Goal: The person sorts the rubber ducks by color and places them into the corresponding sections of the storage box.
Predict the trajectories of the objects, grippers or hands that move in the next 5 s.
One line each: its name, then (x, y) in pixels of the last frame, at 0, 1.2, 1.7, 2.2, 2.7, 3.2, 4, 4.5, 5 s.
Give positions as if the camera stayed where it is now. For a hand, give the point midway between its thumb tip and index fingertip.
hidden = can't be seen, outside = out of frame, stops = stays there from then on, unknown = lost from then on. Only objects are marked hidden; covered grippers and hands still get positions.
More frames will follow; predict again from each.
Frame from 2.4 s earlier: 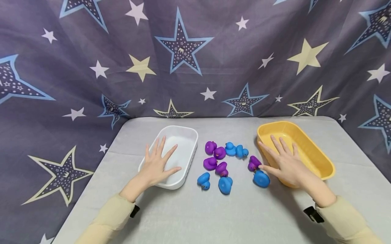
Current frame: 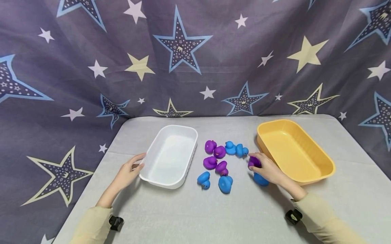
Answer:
purple rubber duck: (254, 163) (251, 162) (245, 159) (233, 156) (219, 154) (206, 155) (187, 158) (180, 161) (173, 168)
right hand: (245, 159) (243, 161) (236, 158) (224, 155) (212, 153) (199, 153) (179, 157) (172, 160) (169, 162)

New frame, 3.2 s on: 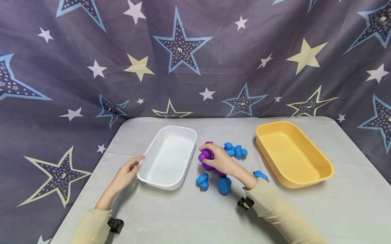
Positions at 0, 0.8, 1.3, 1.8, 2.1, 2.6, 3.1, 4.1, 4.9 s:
purple rubber duck: (205, 156) (186, 159) (178, 162) (172, 169) (171, 178) stops
right hand: (197, 154) (178, 158) (171, 161) (167, 163) (171, 163) (181, 161) (192, 160) (210, 160) (215, 164)

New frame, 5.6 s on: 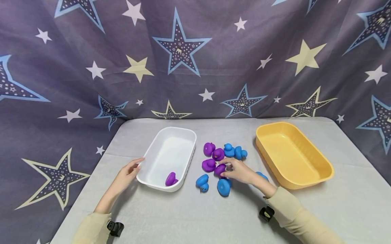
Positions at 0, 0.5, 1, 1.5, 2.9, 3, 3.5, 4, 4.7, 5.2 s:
purple rubber duck: (220, 170) (220, 170) (220, 169) (220, 169) (214, 162) (213, 161) (203, 156) (193, 155) (181, 155) (178, 156)
right hand: (216, 168) (215, 169) (214, 169) (214, 169) (209, 162) (208, 161) (198, 156) (187, 154) (176, 153) (173, 154)

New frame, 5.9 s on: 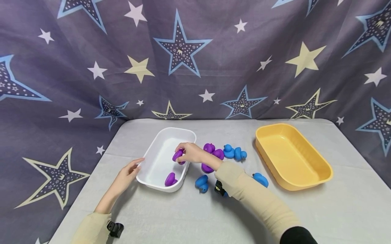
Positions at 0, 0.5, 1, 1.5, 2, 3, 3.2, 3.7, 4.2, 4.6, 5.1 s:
purple rubber duck: (178, 156) (156, 175) stops
right hand: (173, 156) (175, 154) (181, 155) (190, 155) (196, 157) (204, 161) stops

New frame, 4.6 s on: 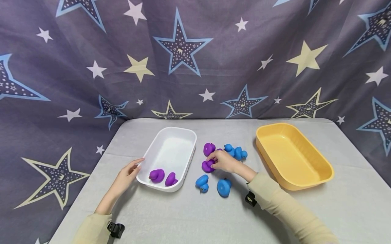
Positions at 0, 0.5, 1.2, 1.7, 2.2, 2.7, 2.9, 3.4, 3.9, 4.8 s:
purple rubber duck: (208, 166) (208, 165) (203, 161) (197, 158) (190, 158) (182, 158) (180, 158) (178, 158) (177, 161) (176, 163)
right hand: (205, 163) (205, 161) (200, 158) (194, 156) (187, 155) (180, 155) (178, 155) (175, 156) (174, 158) (172, 161)

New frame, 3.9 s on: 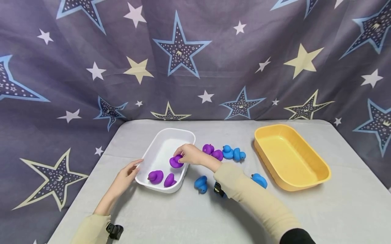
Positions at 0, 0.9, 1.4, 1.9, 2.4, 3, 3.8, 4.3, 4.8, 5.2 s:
right hand: (173, 158) (171, 162) (173, 157) (178, 154) (187, 152) (199, 151) (208, 153) (210, 154) stops

